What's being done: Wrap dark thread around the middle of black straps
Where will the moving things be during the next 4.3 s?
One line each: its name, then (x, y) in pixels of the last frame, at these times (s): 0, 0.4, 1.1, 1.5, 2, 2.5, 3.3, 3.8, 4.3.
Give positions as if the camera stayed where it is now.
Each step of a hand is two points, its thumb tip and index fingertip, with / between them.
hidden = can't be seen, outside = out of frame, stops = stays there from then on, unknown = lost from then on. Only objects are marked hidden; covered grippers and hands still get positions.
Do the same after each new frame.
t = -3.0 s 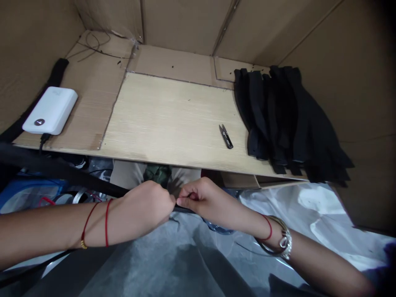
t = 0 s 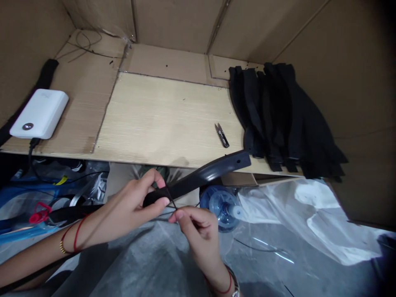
black strap with a hole at the end: (162, 195) (167, 202) (174, 224) (172, 215) (170, 207) (170, 200) (169, 194) (168, 206) (166, 237)
dark thread: (173, 204) (174, 212) (177, 226) (174, 216) (178, 225) (179, 221) (179, 213) (181, 218) (175, 218)
left hand: (166, 198)/(161, 189) (172, 206)/(162, 199) (175, 228)/(164, 217) (167, 214)/(166, 211) (167, 207)/(162, 205) (175, 200)/(163, 198) (173, 195)/(161, 194) (172, 209)/(159, 203) (166, 244)/(160, 227)
right hand: (175, 210)/(167, 228) (173, 214)/(169, 235) (173, 224)/(186, 225) (182, 224)/(191, 223) (176, 241)/(191, 246) (171, 246)/(192, 249) (178, 225)/(196, 241) (184, 220)/(194, 231) (171, 206)/(181, 209)

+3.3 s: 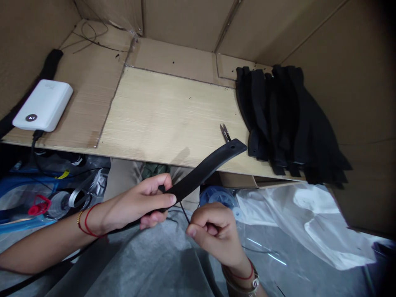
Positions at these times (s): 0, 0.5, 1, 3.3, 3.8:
black strap with a hole at the end: (174, 194) (174, 206) (172, 237) (127, 203) (155, 196)
dark thread: (184, 213) (186, 218) (181, 218) (167, 231) (166, 202)
left hand: (179, 195)/(167, 194) (180, 209)/(165, 202) (173, 244)/(165, 227) (123, 210)/(131, 201) (160, 201)/(163, 192)
right hand: (184, 226)/(201, 242) (190, 221)/(199, 232) (177, 207)/(187, 210) (239, 205)/(237, 206) (168, 204)/(171, 228)

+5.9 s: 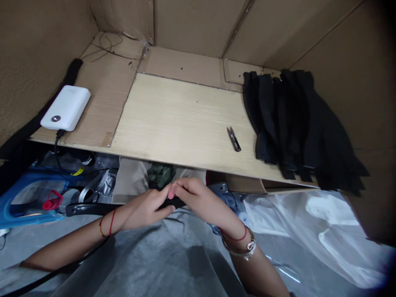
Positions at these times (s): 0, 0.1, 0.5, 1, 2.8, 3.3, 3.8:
black strap with a hole at the end: (166, 203) (166, 203) (167, 194) (174, 191) hidden hidden (162, 186)
dark thread: hidden hidden (173, 199) (184, 200) (188, 196) (177, 186) (172, 184)
left hand: (175, 207)/(179, 191) (176, 207)/(176, 196) (174, 195)/(171, 190) (181, 194)/(176, 188) unknown
right hand: (173, 186)/(168, 198) (174, 186)/(170, 199) (177, 196)/(179, 213) (186, 206)/(185, 226) (177, 190)/(183, 212) (180, 186)/(178, 203) (175, 182)/(177, 196)

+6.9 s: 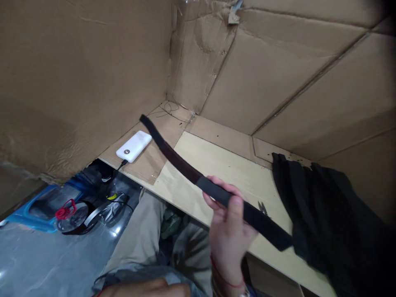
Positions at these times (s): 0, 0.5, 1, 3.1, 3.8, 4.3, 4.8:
black strap with a hole at the end: hidden hidden hidden (192, 264) (191, 249) (193, 249) (194, 247)
dark thread: hidden hidden hidden (212, 288) (201, 263) (203, 262) (205, 256)
black strap with a thread-wrapped middle: (189, 171) (120, 137) (115, 144) (131, 154) stops
right hand: (234, 193)/(224, 185) (113, 142)/(113, 140) (100, 156)/(95, 150) (224, 293)/(215, 266) (202, 264)/(199, 264) (207, 265)/(206, 263) (208, 257)/(210, 257)

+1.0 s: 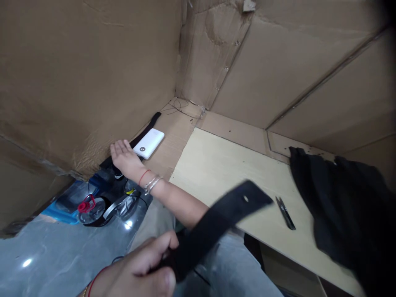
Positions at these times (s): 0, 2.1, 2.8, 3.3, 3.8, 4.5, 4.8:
black strap with a hole at the end: hidden (217, 256) (214, 242) stops
dark thread: hidden (237, 279) (225, 255) (228, 254) (229, 249) stops
black strap with a thread-wrapped middle: (132, 144) (145, 150) stops
right hand: (119, 155)/(114, 149) (246, 285)/(236, 260) (226, 257)/(224, 256) (231, 257)/(231, 255) (232, 250)/(235, 250) (233, 250)/(232, 248) (233, 250)/(229, 248)

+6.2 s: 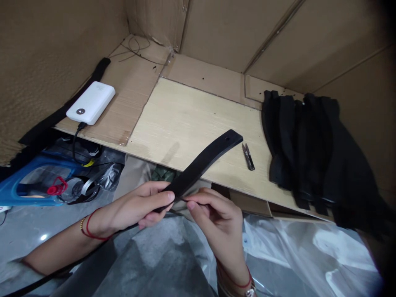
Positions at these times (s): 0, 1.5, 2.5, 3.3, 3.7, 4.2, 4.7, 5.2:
black strap with a hole at the end: (171, 192) (144, 200) (143, 199) (174, 197) (176, 209) (177, 220) (178, 232) (172, 245)
dark thread: (182, 200) (170, 203) (190, 222) (180, 210) (182, 220) (186, 220) (181, 221) (181, 231)
left hand: (176, 192)/(167, 207) (167, 203)/(160, 203) (144, 201)/(147, 194) (180, 198)/(174, 191) (180, 209)/(179, 207) (180, 209)/(172, 227) (184, 222)/(171, 255) (177, 247)/(158, 247)
right hand: (187, 200)/(183, 204) (173, 199)/(173, 212) (224, 217)/(223, 214) (183, 214)/(183, 242) (184, 214)/(187, 241) (186, 213)/(187, 223) (181, 213)/(184, 223) (175, 220)/(190, 227)

